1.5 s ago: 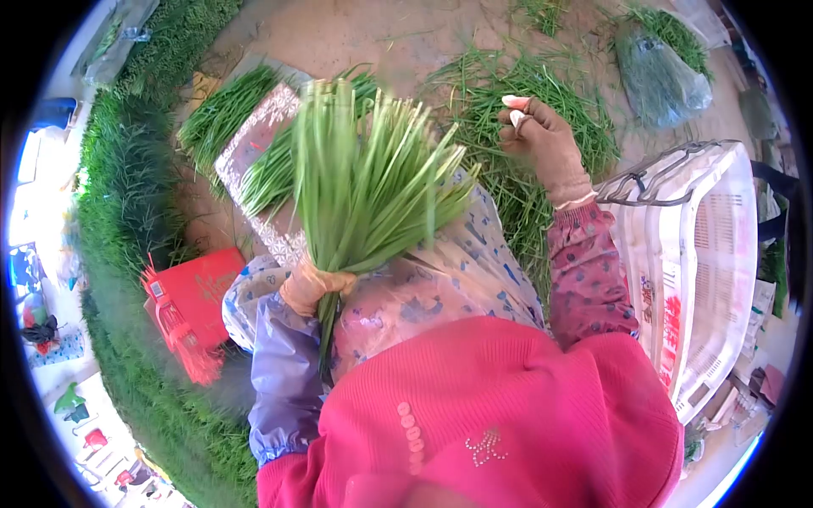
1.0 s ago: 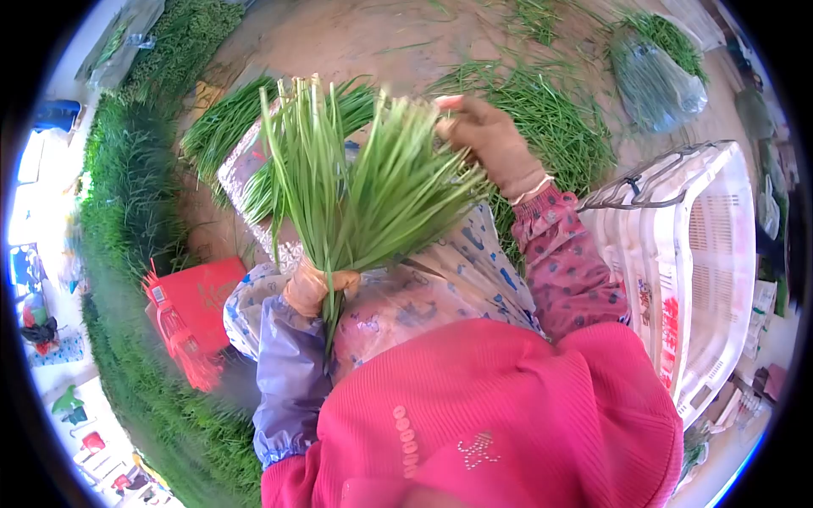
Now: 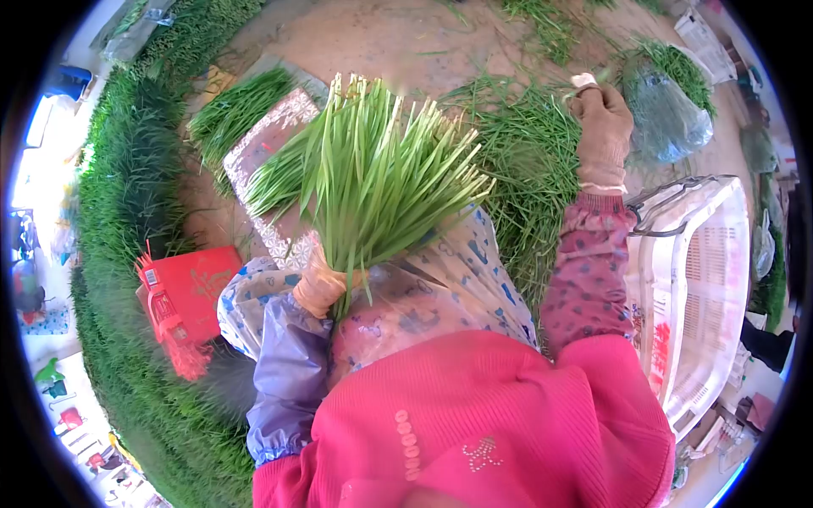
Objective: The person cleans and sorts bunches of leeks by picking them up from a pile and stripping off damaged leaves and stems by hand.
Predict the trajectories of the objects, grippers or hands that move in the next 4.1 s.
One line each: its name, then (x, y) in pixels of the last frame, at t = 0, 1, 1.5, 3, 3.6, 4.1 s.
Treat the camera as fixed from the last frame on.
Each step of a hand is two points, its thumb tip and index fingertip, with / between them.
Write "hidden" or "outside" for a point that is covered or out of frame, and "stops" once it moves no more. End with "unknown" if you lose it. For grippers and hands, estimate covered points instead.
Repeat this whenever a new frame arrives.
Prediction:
bunch of green leeks with pale stems: (371, 190) (405, 197) (409, 201) (410, 216) (417, 207) (406, 196)
left hand: (360, 263)/(370, 243) (362, 268)/(373, 244) (373, 244)/(377, 213) (339, 232)/(387, 197) (335, 239)/(383, 202) (364, 239)/(360, 189)
right hand: (576, 81)/(570, 81) (511, 129)/(517, 130) (457, 153)/(446, 101) (573, 124)/(567, 123) (455, 169)/(449, 123) (529, 107)/(524, 83)

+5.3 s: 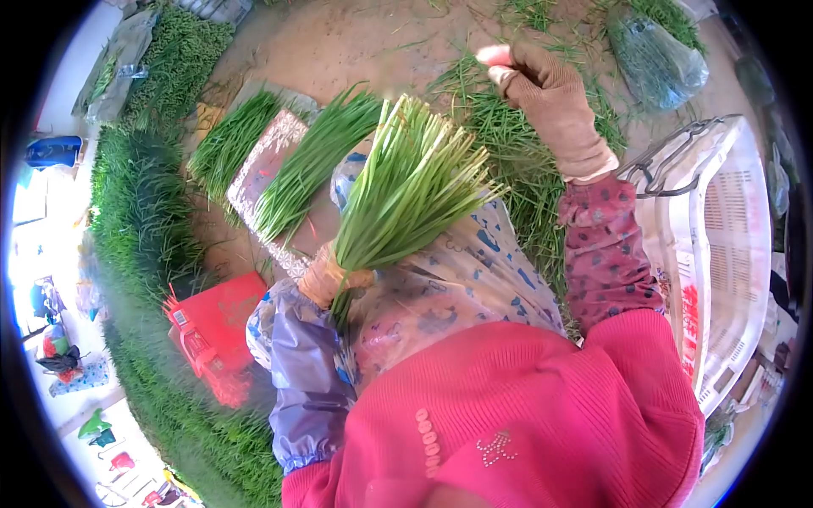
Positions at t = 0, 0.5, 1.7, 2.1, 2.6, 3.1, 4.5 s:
right hand: (485, 83)/(480, 60) (466, 29)/(456, 24) (462, 30)/(441, 22) (408, 121)/(382, 88) (462, 141)/(434, 98) (461, 93)/(454, 84) (461, 64)/(460, 52)

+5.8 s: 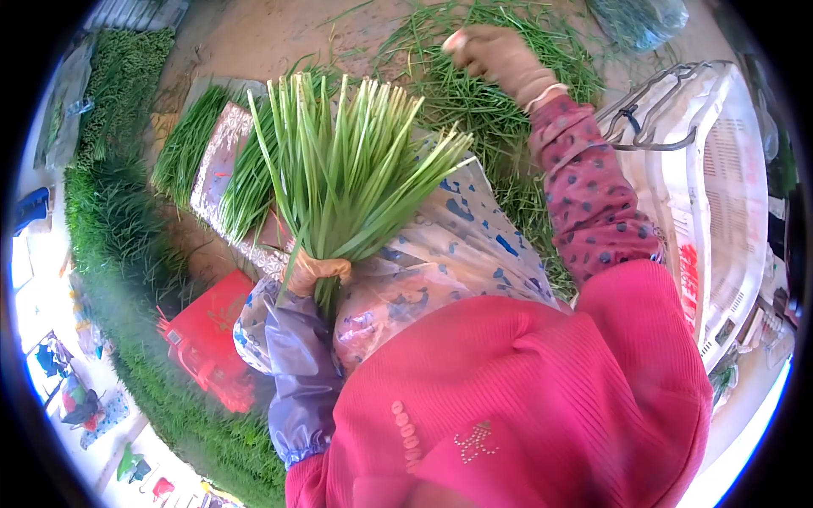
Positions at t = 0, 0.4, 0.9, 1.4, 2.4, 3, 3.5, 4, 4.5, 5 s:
bunch of green leeks with pale stems: (343, 178) (343, 178) (338, 176) (334, 193) (362, 181) (359, 180) (363, 181) (353, 177) (277, 144) (404, 220)
left hand: (346, 266)/(346, 230) (339, 264)/(339, 239) (343, 260)/(339, 225) (350, 261)/(354, 231) (358, 267)/(360, 228) (356, 265)/(358, 223) (358, 264)/(361, 238) (343, 267)/(344, 225) (303, 264)/(296, 223) (345, 287)/(356, 227)
right hand: (457, 47)/(447, 44) (426, 137)/(410, 121) (454, 136)/(430, 113) (406, 121)/(403, 117) (369, 60)/(359, 25) (358, 108)/(335, 78) outside (472, 45)/(455, 32) (343, 187)/(327, 196) (404, 145)/(378, 169)

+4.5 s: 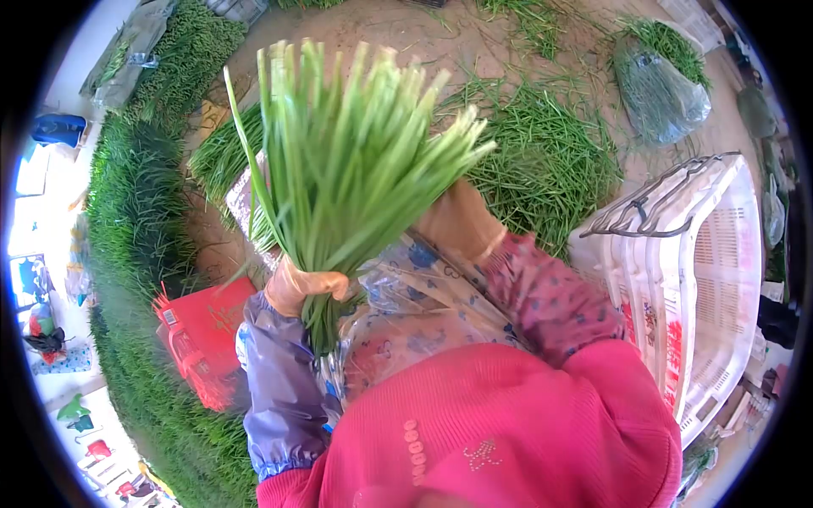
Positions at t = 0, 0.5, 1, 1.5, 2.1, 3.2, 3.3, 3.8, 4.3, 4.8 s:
bunch of green leeks with pale stems: (349, 171) (437, 266) (435, 258) (425, 227) (418, 224) (486, 3) (409, 35) (224, 209) (267, 209) (339, 147)
left hand: (344, 281)/(345, 244) (367, 315)/(395, 263) (430, 316)/(374, 185) (438, 243)/(399, 171) (432, 247)/(397, 177) (322, 269)/(255, 180) (310, 233)/(229, 131) (268, 171)/(221, 139) (240, 198)/(232, 168) (278, 238)/(271, 231)
right hand: (393, 225)/(375, 230) (453, 203)/(425, 218) (448, 148)/(409, 178) (474, 137)/(418, 158) (473, 195)/(442, 141) outside outside (134, 239)/(111, 168) (288, 242)/(248, 167) (336, 163)/(323, 138)

